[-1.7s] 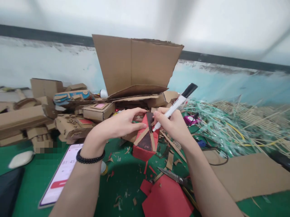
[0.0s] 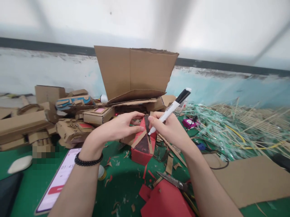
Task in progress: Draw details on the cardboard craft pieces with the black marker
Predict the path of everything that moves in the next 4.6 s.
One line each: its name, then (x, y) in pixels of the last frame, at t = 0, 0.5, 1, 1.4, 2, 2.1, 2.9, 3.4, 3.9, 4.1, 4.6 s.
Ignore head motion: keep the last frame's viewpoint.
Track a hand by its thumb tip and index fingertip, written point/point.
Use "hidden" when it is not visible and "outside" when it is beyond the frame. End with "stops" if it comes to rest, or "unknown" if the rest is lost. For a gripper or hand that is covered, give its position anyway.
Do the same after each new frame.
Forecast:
white marker with black cap: (169, 112) (167, 114) (168, 113) (168, 114) (172, 114) (183, 112) (172, 114) (172, 115) (171, 118) stops
right hand: (148, 119)/(153, 131) (145, 125)/(152, 135) (147, 122)/(153, 132) (147, 124)/(153, 135) (146, 123)/(152, 135) (149, 118)/(154, 131) (146, 127)/(153, 138) (145, 129)/(151, 141) (144, 135)/(152, 147) stops

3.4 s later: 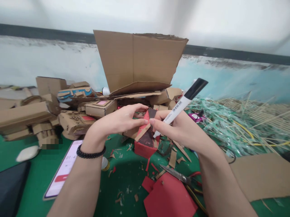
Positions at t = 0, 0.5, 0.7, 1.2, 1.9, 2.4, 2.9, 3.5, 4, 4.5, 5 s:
right hand: (149, 122)/(156, 135) (149, 128)/(157, 141) (150, 129)/(158, 141) (149, 128)/(158, 140) (150, 125)/(160, 136) (150, 122)/(158, 136) (150, 117)/(159, 130) (150, 116)/(158, 129) (151, 114)/(156, 126) (148, 117)/(156, 130) (149, 121)/(156, 136)

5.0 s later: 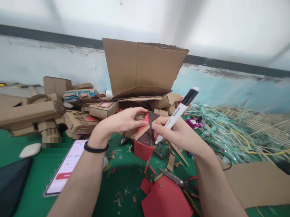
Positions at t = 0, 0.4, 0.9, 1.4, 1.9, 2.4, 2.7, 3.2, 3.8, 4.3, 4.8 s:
white marker with black cap: (177, 115) (180, 115) (176, 116) (177, 115) (183, 114) (186, 113) (171, 114) (174, 119) (185, 118) (182, 112) (181, 111)
red and black cardboard craft model: (147, 137) (147, 137) (147, 137) (146, 137) (147, 137) (147, 137) (147, 137) (153, 143) (152, 148) stops
left hand: (150, 123)/(151, 112) (150, 124)/(151, 112) (150, 124)/(150, 112) (151, 123)/(150, 112) (150, 123)/(150, 112) (150, 122)/(149, 110) (148, 120)/(147, 113) (145, 115)/(145, 111) (148, 118)/(142, 128) (146, 123)/(143, 129) (146, 123)/(143, 128)
right hand: (150, 124)/(157, 138) (151, 123)/(156, 136) (151, 127)/(156, 139) (150, 126)/(156, 138) (160, 103)/(158, 105) (164, 101)/(162, 104) (161, 106)/(160, 107) (159, 106)/(159, 103) (154, 105)/(153, 113) (151, 108)/(156, 120) (152, 110)/(156, 121)

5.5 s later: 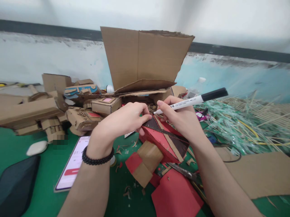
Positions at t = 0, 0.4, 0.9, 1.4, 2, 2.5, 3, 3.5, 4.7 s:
white marker with black cap: (190, 102) (191, 101) (193, 100) (193, 100) (193, 98) (191, 99) (191, 100) (188, 100) (190, 97)
right hand: (156, 101)/(163, 114) (158, 100)/(163, 113) (160, 98)/(164, 112) (160, 97)/(164, 111) (159, 97)/(163, 112) (158, 97)/(162, 111) (157, 99)/(162, 112) (158, 98)/(162, 114) (161, 97)/(164, 115)

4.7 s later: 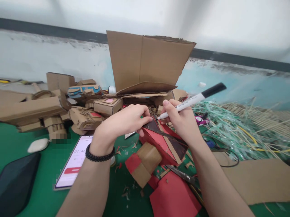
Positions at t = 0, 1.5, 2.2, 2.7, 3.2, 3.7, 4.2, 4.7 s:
white marker with black cap: (191, 102) (189, 101) (188, 102) (188, 102) (187, 102) (187, 101) (186, 102) (185, 101)
right hand: (163, 100)/(165, 118) (164, 104)/(166, 121) (163, 105)/(165, 120) (163, 107)/(165, 122) (164, 107)/(165, 123) (164, 105)/(166, 122) (163, 105)/(166, 121) (164, 103)/(166, 119)

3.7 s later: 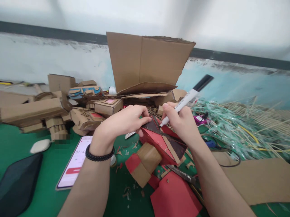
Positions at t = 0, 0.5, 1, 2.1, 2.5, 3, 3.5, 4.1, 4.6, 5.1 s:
white marker with black cap: (186, 101) (185, 101) (184, 101) (180, 104) (180, 103) (181, 103) (181, 103) (206, 117) (204, 119) (203, 119)
right hand: (163, 105)/(165, 122) (162, 105)/(166, 121) (163, 103)/(165, 119) (161, 107)/(165, 122) (160, 107)/(164, 122) (161, 107)/(164, 121) (161, 107)/(164, 121) (170, 113)/(174, 132) (170, 117)/(174, 134) (170, 118)/(176, 136)

